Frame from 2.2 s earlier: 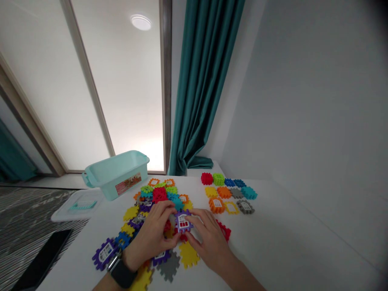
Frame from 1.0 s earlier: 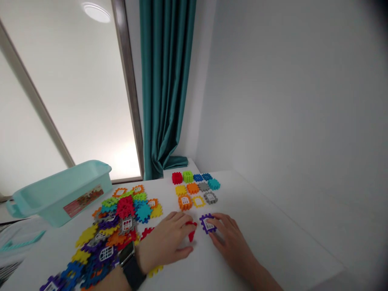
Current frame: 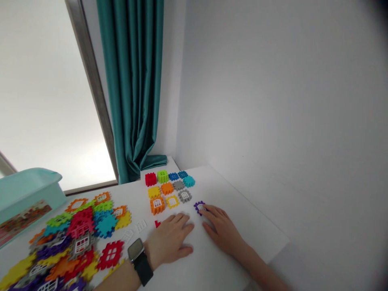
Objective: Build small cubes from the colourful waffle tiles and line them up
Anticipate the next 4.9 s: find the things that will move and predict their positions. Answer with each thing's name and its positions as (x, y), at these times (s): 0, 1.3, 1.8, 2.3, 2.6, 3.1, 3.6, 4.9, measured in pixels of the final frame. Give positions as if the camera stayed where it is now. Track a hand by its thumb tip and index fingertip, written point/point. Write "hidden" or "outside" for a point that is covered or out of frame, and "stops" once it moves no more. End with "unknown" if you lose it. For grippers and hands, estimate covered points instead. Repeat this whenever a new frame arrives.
purple tile with white window: (201, 208) (195, 193) stops
red four-pane window tile: (111, 255) (111, 255) (111, 255) (111, 255) (111, 255) (111, 255) (111, 255) (107, 243)
left hand: (192, 251)/(195, 229) (194, 246)/(196, 225) (194, 244)/(195, 223) (181, 239)/(183, 221) (158, 246)/(163, 232) (113, 251)/(123, 237) (100, 267)/(109, 246) (94, 262)/(105, 234)
right hand: (206, 224)/(199, 212) (201, 205)/(195, 197) (203, 206)/(197, 197) (193, 214)/(186, 210) (176, 219)/(168, 218) (147, 234)/(136, 236) (127, 242)/(121, 245) (122, 250)/(110, 245)

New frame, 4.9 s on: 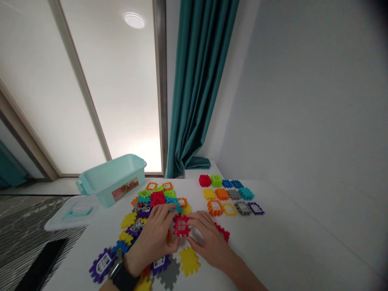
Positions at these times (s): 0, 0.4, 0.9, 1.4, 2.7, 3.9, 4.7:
red four-pane window tile: (182, 226) (182, 224) (182, 223) (181, 223) (184, 233) (182, 226) (182, 230)
left hand: (173, 237)/(180, 218) (176, 232)/(180, 215) (175, 231)/(180, 215) (175, 231)/(178, 215) (178, 244)/(183, 223) (173, 228)/(175, 223) (173, 221)/(172, 234)
right hand: (192, 237)/(185, 229) (193, 233)/(186, 226) (191, 233)/(185, 225) (192, 228)/(186, 229) (187, 223)/(187, 226) (190, 228)/(184, 228) (188, 221)/(190, 229)

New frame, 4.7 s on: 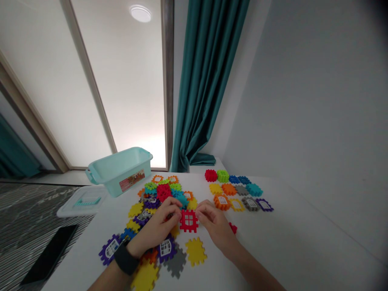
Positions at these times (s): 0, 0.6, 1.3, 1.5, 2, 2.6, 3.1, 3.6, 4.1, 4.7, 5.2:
red four-pane window tile: (189, 221) (189, 219) (186, 209) (187, 210) (187, 210) (187, 208) (196, 203) (205, 174) (211, 170) stops
left hand: (180, 212)/(179, 224) (183, 222)/(186, 221) (182, 219)/(182, 204) (182, 219)/(182, 204) (182, 219)/(182, 203) (179, 217)/(182, 204) (188, 211)/(192, 196) (204, 180)/(204, 174) (208, 174)/(208, 169) stops
right hand: (196, 212)/(197, 220) (197, 221)/(193, 221) (197, 219)/(189, 219) (196, 220)/(189, 221) (198, 218)/(190, 214) (202, 215)/(192, 212) (219, 195)/(211, 191) (237, 194)/(231, 190) (234, 198)/(227, 192) unknown

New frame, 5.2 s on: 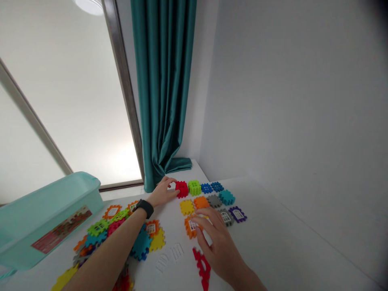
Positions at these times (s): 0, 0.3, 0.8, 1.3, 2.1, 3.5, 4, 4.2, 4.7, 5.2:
turquoise waffle tile: (141, 243) (141, 243) (141, 243) (141, 243) (141, 243) (138, 251) (138, 272) (135, 274) stops
left hand: (179, 191)/(178, 185) (180, 192)/(179, 186) (179, 193)/(178, 185) (177, 192)/(176, 184) (157, 226)/(160, 221) (116, 275)/(125, 248) (128, 290)/(135, 262) outside/(129, 267) outside/(128, 266) (126, 289)/(130, 263)
right hand: (201, 228)/(191, 224) (201, 228)/(190, 224) (200, 229)/(190, 224) (200, 229)/(190, 224) (187, 237)/(177, 234) (143, 267)/(136, 249) (153, 282)/(137, 274) (150, 282)/(136, 267) stops

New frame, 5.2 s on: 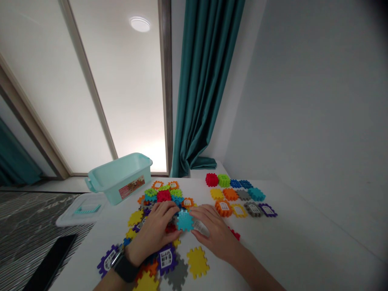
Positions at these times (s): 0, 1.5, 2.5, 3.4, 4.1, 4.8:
left hand: (178, 230)/(181, 214) (174, 219)/(180, 213) (180, 229)/(183, 213) (179, 228)/(181, 213) (181, 223)/(181, 229) (180, 229)/(183, 211)
right hand: (194, 229)/(188, 216) (195, 227)/(188, 225) (195, 228)/(190, 222) (197, 227)/(189, 218) (197, 218)/(199, 224) (197, 225)/(192, 215)

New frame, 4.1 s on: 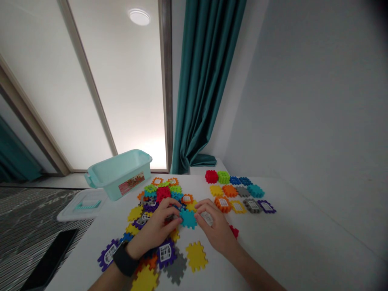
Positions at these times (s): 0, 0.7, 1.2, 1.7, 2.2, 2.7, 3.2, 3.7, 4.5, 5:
turquoise waffle tile: (189, 218) (185, 214) (186, 216) (189, 217) (188, 213) (202, 210) (240, 206) (261, 190) (257, 188) (257, 189)
left hand: (180, 218)/(180, 224) (180, 224)/(182, 207) (181, 226)/(185, 210) (182, 227)/(184, 209) (184, 223)/(182, 208) (201, 222)/(197, 205) (233, 215)/(235, 200) (242, 204)/(247, 196) (251, 203)/(254, 197) (252, 204)/(255, 198)
right hand: (196, 213)/(198, 220) (196, 221)/(191, 211) (196, 222)/(189, 222) (194, 213)/(191, 207) (193, 222)/(189, 214) (206, 219)/(202, 211) (246, 216)/(242, 206) (266, 197)/(262, 191) (262, 194)/(257, 189) (261, 194)/(256, 189)

